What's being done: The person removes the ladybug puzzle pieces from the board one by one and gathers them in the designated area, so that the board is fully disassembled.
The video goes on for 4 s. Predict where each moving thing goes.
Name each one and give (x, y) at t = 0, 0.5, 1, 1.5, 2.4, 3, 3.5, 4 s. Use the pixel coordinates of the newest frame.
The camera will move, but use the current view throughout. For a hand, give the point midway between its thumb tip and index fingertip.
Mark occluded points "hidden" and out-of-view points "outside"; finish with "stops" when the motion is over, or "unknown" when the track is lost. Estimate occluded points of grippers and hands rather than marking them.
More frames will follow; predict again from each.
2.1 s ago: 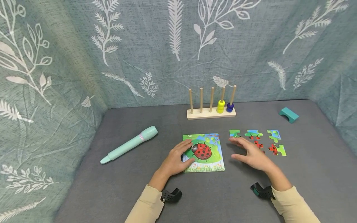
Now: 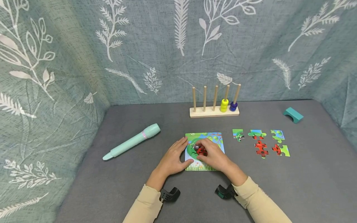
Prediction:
green puzzle piece with ladybug head: (194, 149) (195, 149) (199, 146) (226, 142) (244, 148) stops
right hand: (188, 150) (188, 149) (194, 145) (219, 141) (236, 146) (222, 151) (214, 159) (213, 160)

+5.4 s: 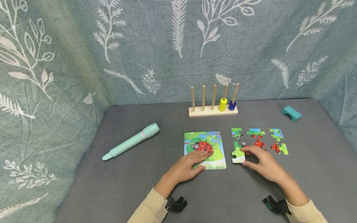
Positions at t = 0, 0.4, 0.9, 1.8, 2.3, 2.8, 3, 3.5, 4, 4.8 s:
light green and white corner puzzle piece: (238, 157) (265, 159) (283, 163) stops
left hand: (199, 160) (199, 161) (200, 161) (200, 160) (199, 161) (199, 161) (199, 161) (190, 159) stops
right hand: (232, 155) (258, 157) (275, 160) (276, 160) (274, 156) (247, 155) (231, 155) (202, 157) (198, 160) (200, 159)

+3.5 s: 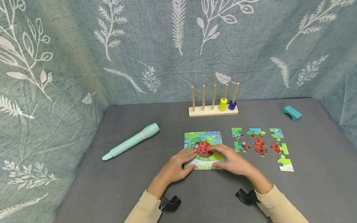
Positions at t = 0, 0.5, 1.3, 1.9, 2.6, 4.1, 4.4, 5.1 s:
green and white edge puzzle piece with ladybug legs: (205, 164) (205, 164) (204, 161) (229, 157) (263, 161) stops
right hand: (202, 156) (198, 159) (199, 158) (223, 155) (254, 160) (255, 156) (246, 155) (202, 152)

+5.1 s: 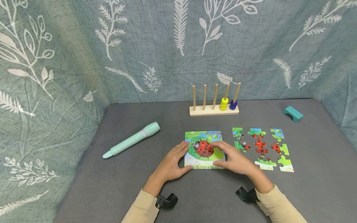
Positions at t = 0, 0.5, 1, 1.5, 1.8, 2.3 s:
right hand: (203, 152) (189, 158) stops

